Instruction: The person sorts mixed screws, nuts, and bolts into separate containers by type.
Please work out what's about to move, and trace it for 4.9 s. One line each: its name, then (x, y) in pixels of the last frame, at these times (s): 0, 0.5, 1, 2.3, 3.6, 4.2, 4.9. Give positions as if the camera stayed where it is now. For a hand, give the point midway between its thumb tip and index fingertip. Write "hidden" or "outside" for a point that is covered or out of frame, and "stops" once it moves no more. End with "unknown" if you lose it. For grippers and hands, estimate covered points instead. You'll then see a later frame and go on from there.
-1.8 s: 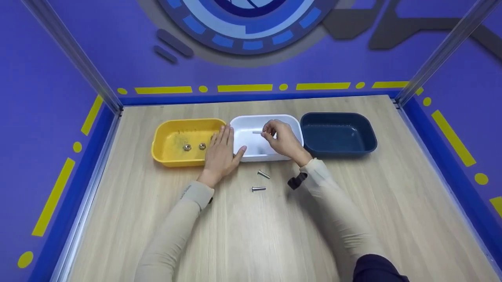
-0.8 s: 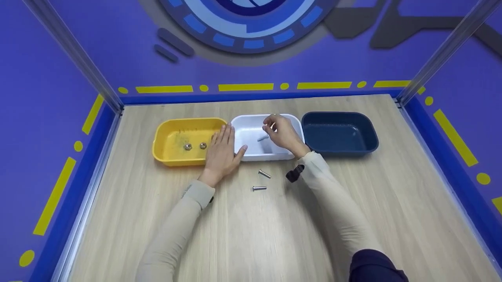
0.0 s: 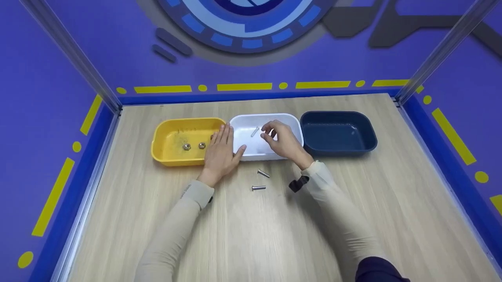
silver bolt: (258, 187) (258, 187) (258, 187) (258, 188) (258, 190) (258, 184) (261, 162)
right hand: (265, 136) (266, 153) (268, 169) (262, 192) (262, 193) (262, 186) (265, 166)

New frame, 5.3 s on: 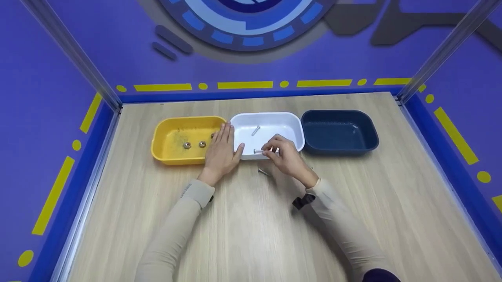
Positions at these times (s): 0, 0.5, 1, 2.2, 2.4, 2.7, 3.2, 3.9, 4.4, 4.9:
silver bolt: (260, 151) (260, 140) (260, 131) (264, 134) stops
right hand: (265, 155) (266, 143) (265, 134) (266, 130) (267, 130) (267, 132) (267, 138) (267, 155) (269, 166) (268, 171)

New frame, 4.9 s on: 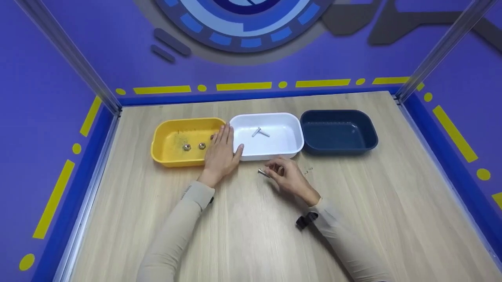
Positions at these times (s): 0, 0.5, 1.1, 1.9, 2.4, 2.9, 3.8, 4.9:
silver bolt: (263, 173) (263, 173) (264, 173) (263, 173) (263, 173) (262, 168) (265, 149) (266, 134)
right hand: (268, 172) (267, 176) (266, 178) (266, 176) (266, 176) (266, 173) (268, 154) (269, 138)

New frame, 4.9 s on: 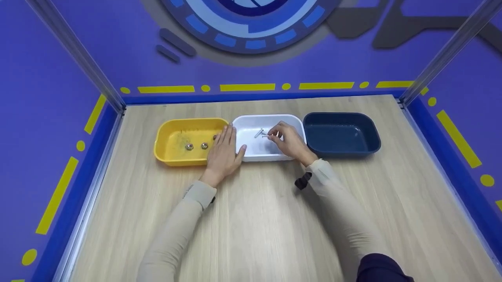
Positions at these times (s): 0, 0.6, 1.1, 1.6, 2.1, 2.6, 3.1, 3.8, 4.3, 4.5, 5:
silver bolt: (268, 136) (267, 147) stops
right hand: (271, 139) (272, 135) (281, 136) (298, 140) (324, 137) (350, 138) (361, 141) (369, 139) stops

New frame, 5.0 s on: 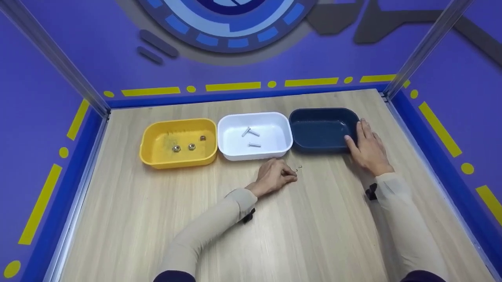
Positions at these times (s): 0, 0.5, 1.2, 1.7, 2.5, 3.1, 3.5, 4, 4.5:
tiny screw: (296, 177) (298, 175) (321, 167) (328, 147) (324, 118) hidden hidden hidden hidden
left hand: (299, 180) (301, 178) (322, 169) (330, 149) (326, 122) (325, 120) (327, 122) (324, 135) (318, 152)

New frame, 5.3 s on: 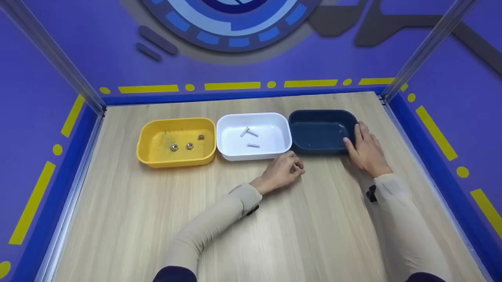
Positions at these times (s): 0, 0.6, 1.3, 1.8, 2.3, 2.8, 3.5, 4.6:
tiny screw: hidden (296, 171) (297, 173) (298, 174) (299, 174) (306, 171) (315, 158) (321, 128)
left hand: (306, 173) (299, 175) (300, 177) (300, 178) (302, 177) (309, 174) (317, 161) (322, 131)

